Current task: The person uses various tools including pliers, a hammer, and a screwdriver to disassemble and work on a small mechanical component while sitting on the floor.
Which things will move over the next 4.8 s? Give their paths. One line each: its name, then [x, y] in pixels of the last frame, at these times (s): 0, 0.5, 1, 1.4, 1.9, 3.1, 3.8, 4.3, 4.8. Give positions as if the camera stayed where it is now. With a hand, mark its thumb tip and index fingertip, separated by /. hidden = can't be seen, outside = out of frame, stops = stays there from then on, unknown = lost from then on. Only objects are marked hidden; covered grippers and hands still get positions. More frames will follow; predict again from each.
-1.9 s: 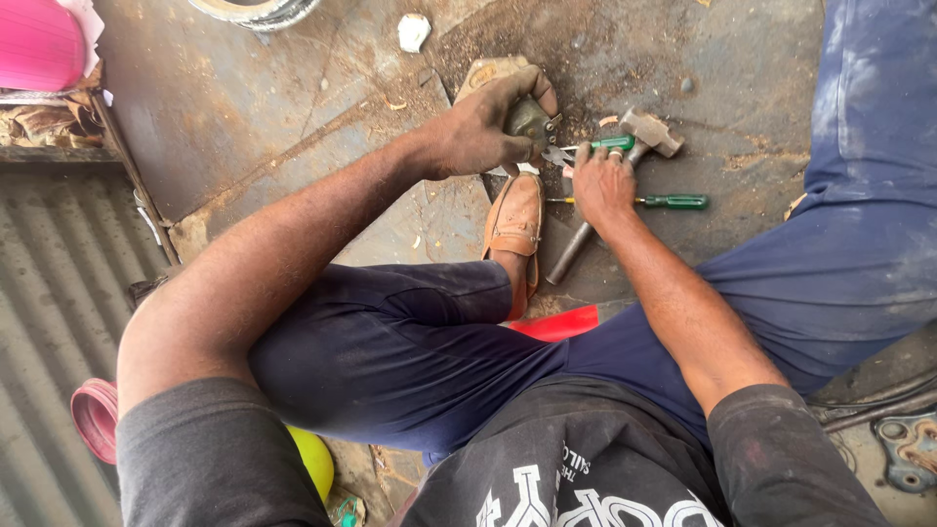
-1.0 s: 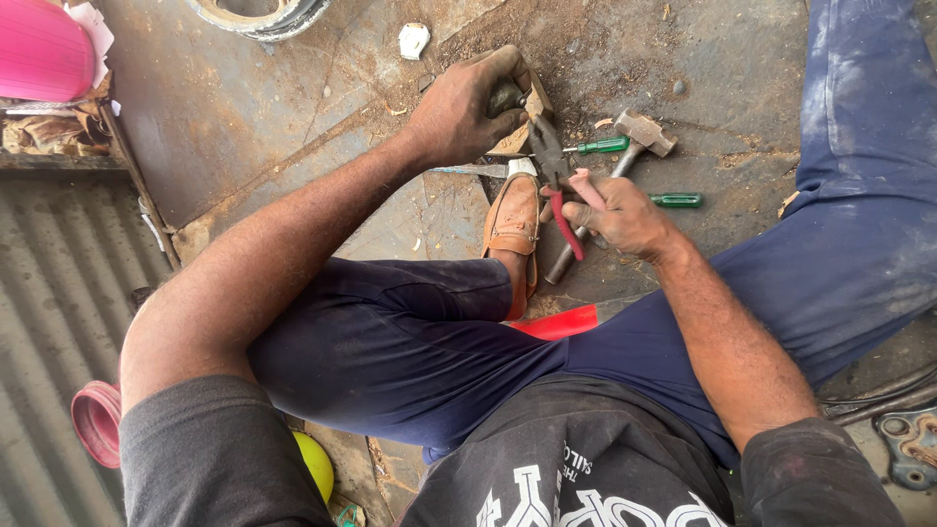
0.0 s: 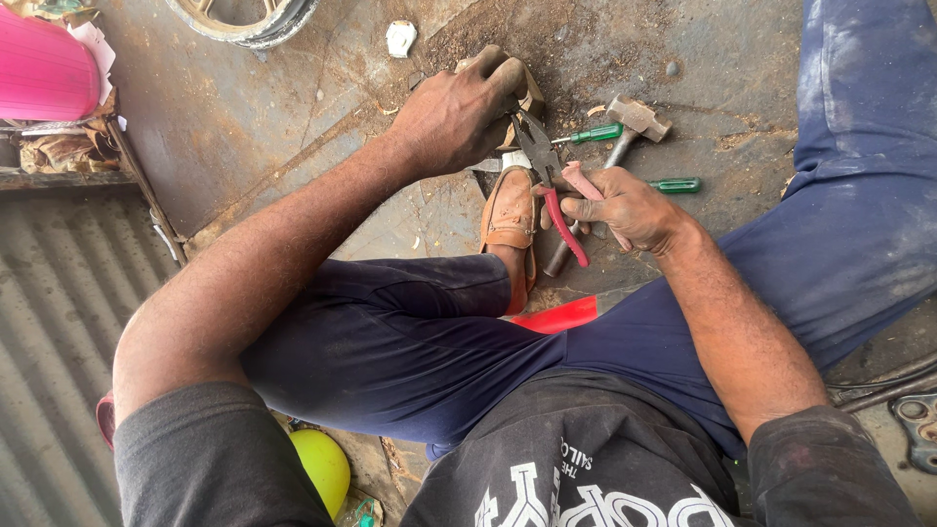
pliers with red and pink handles: [552, 174] [553, 172] [551, 172] [548, 170] [544, 174] [550, 184] [549, 182] [543, 172] [547, 202]
small round metal component: [511, 107] [511, 103] [508, 107] [502, 103] [486, 97] [503, 94] [486, 106] [484, 125] [513, 101]
left hand: [515, 117]/[512, 86] [509, 115]/[509, 83] [513, 122]/[510, 88] [498, 118]/[492, 84] [512, 116]/[495, 76] [506, 103]/[527, 71] [497, 155]/[535, 69] [493, 79]/[485, 138] [509, 122]/[544, 66]
right hand: [562, 207]/[559, 212] [565, 205]/[560, 209] [566, 204]/[551, 202] [553, 208]/[551, 214] [555, 214]/[553, 219] [566, 222]/[537, 211] [561, 219]/[537, 209] [560, 200]/[559, 170] [563, 240]/[531, 230]

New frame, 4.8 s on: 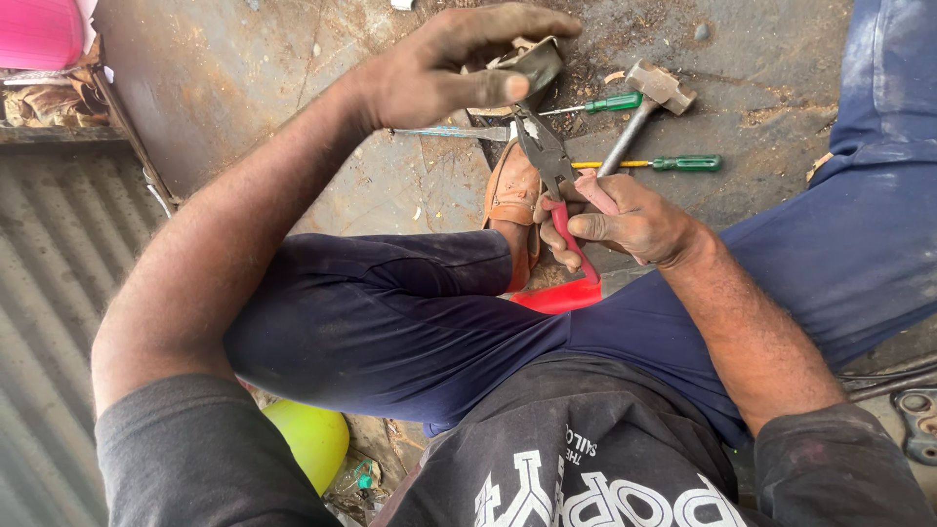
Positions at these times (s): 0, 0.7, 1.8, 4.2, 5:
pliers with red and pink handles: [559, 181] [567, 171] [590, 234] [627, 144] [733, 98]
small round metal component: [530, 69] [501, 84] [541, 114] hidden [504, 100]
left hand: [525, 93]/[565, 29] [494, 114]/[543, 34] [546, 89]/[554, 48] unknown
right hand: [575, 223]/[541, 210] [580, 221]/[551, 209] [596, 234]/[580, 239] [634, 182]/[614, 159] [709, 127]/[716, 101]

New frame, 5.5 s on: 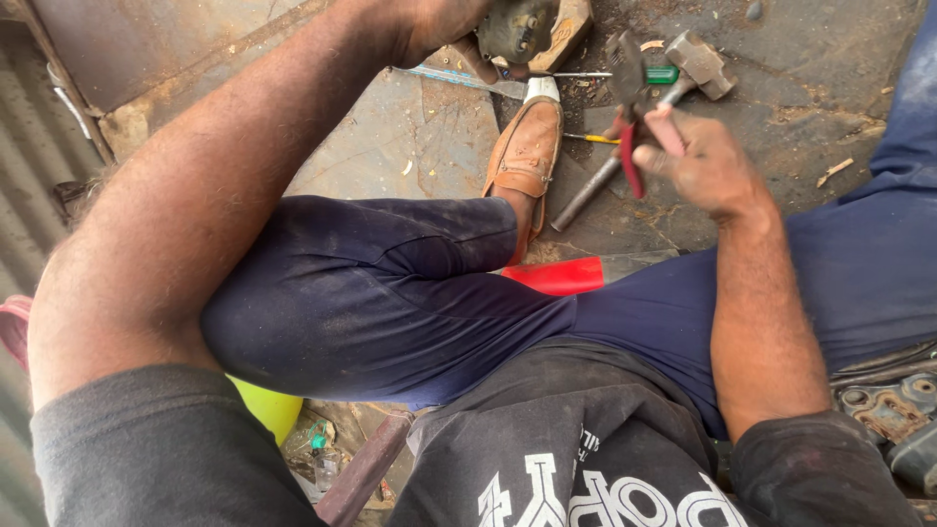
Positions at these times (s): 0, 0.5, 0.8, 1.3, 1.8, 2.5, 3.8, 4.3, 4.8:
pliers with red and pink handles: [638, 105] [572, 140] [574, 137] [573, 145] [570, 153] [587, 137] [581, 144] [579, 155] [567, 164]
small round metal component: [517, 28] [514, 32] [524, 42] [539, 37] [548, 33] [546, 40] [540, 51] [536, 53] [538, 63]
left hand: outside/[509, 7] outside/[524, 20] [531, 36]/[546, 14] [548, 49]/[565, 37] [555, 44]/[539, 41] [562, 59]/[529, 73] [536, 24]/[519, 52] [565, 38]/[566, 51] [562, 54]/[568, 22]
right hand: [637, 153]/[628, 127] [582, 189]/[570, 160] [585, 192]/[561, 164] [593, 191]/[558, 172] [573, 192]/[555, 189] [585, 175]/[574, 169] [589, 194]/[560, 179] [608, 204]/[551, 184] [563, 206]/[548, 204]

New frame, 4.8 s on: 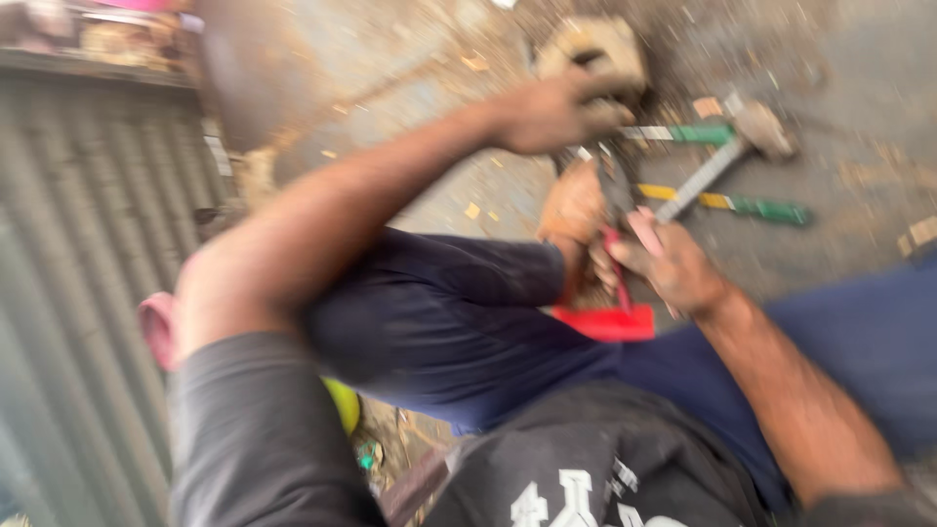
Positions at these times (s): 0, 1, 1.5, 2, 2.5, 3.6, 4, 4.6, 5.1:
pliers with red and pink handles: [621, 214] [596, 174] [589, 184] [617, 213] [637, 210] [618, 219] [630, 203] [634, 200] [623, 222]
small round metal component: [597, 126] hidden hidden [582, 135] hidden [596, 140] [570, 163] stops
left hand: [618, 119]/[627, 92] [603, 103]/[575, 103] [596, 117]/[587, 105] [628, 125]/[642, 103] [639, 124]/[618, 123] [614, 147]/[593, 133] [604, 118]/[567, 157] [590, 126]/[562, 179] [581, 126]/[587, 148]
right hand: [615, 251]/[602, 248] [599, 196]/[597, 183] [584, 217]/[569, 204] [611, 242]/[604, 244] [644, 229]/[642, 208] [618, 250]/[606, 244] [643, 225]/[644, 204] [649, 220]/[656, 191] [623, 262]/[614, 254]

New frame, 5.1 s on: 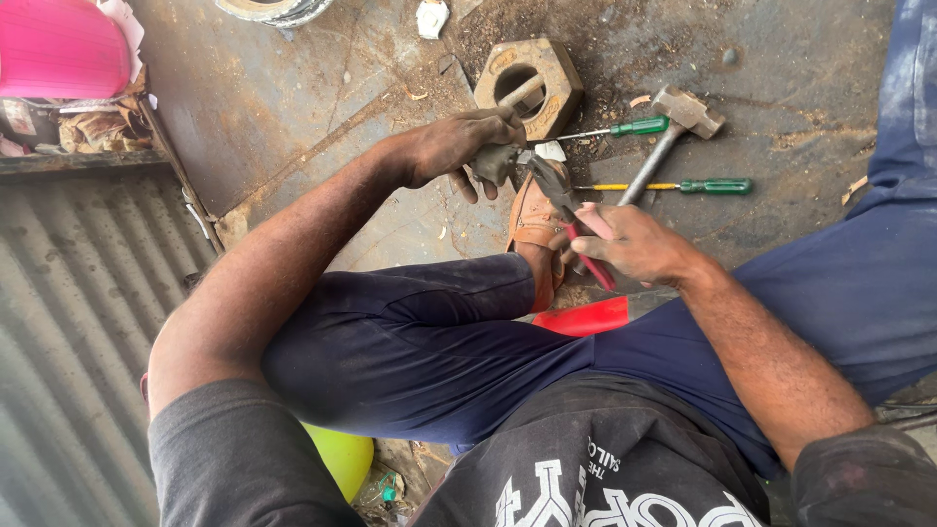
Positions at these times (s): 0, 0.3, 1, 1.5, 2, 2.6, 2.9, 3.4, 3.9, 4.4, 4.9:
pliers with red and pink handles: [568, 208] [572, 220] [575, 248] [569, 245] [571, 246] [568, 248] [559, 245] [593, 239] [601, 230] [591, 262] [602, 235]
small round metal component: [496, 161] [445, 129] [514, 190] [523, 200] [522, 201] [519, 204] [523, 207] [540, 223] [536, 207] [525, 211] [523, 204]
left hand: [503, 124]/[516, 144] [459, 101]/[467, 117] [514, 183]/[530, 161] [534, 227]/[538, 172] [530, 224]/[539, 184] [546, 213]/[534, 187] [545, 215]/[534, 194] [542, 232]/[537, 197] [546, 202]/[541, 195] [534, 208]/[538, 187] [516, 212]/[521, 181]
right hand: [574, 246]/[566, 240] [588, 248]/[584, 225] [583, 274]/[588, 268] [581, 274]/[574, 276] [579, 271]/[573, 268] [579, 272]/[575, 278] [568, 264]/[552, 273] [611, 252]/[608, 235] [616, 241]/[624, 230] [607, 272]/[605, 273] [616, 251]/[612, 246]

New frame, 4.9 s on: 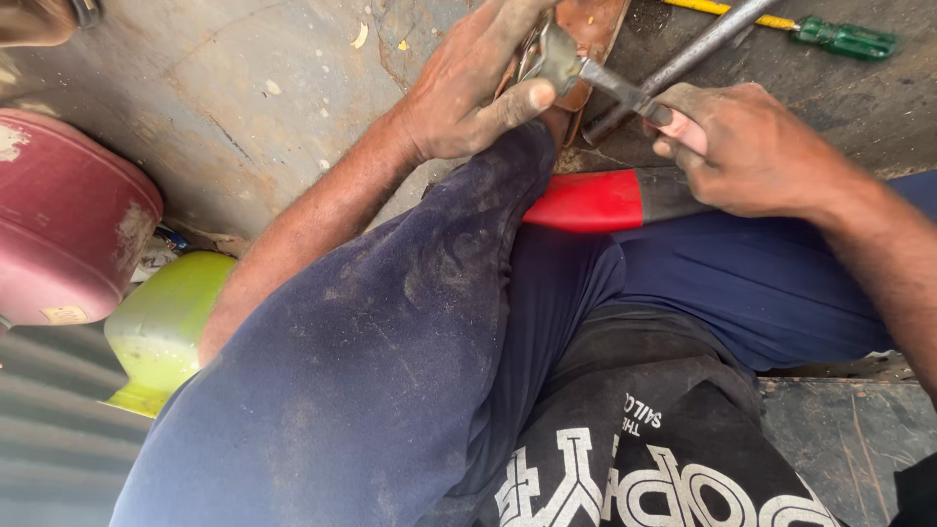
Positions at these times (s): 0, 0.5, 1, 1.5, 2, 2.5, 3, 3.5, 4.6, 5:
pliers with red and pink handles: [649, 107] [656, 91] [645, 91] [655, 65] [667, 55] [664, 2] [689, 21] [700, 12] outside outside
small round metal component: [552, 59] [561, 53] [537, 60] [546, 80] [550, 32] outside outside outside outside outside
left hand: [541, 85]/outside [540, 75]/outside [516, 7]/[524, 53] [550, 16]/[552, 33] [557, 82]/outside outside outside outside outside outside
right hand: [668, 146]/[660, 130] [694, 124]/[680, 75] [667, 113]/[693, 62] [682, 82]/[713, 44] [700, 84]/[694, 42] [718, 46]/outside [707, 102]/[685, 89] [707, 106]/[681, 69] outside outside

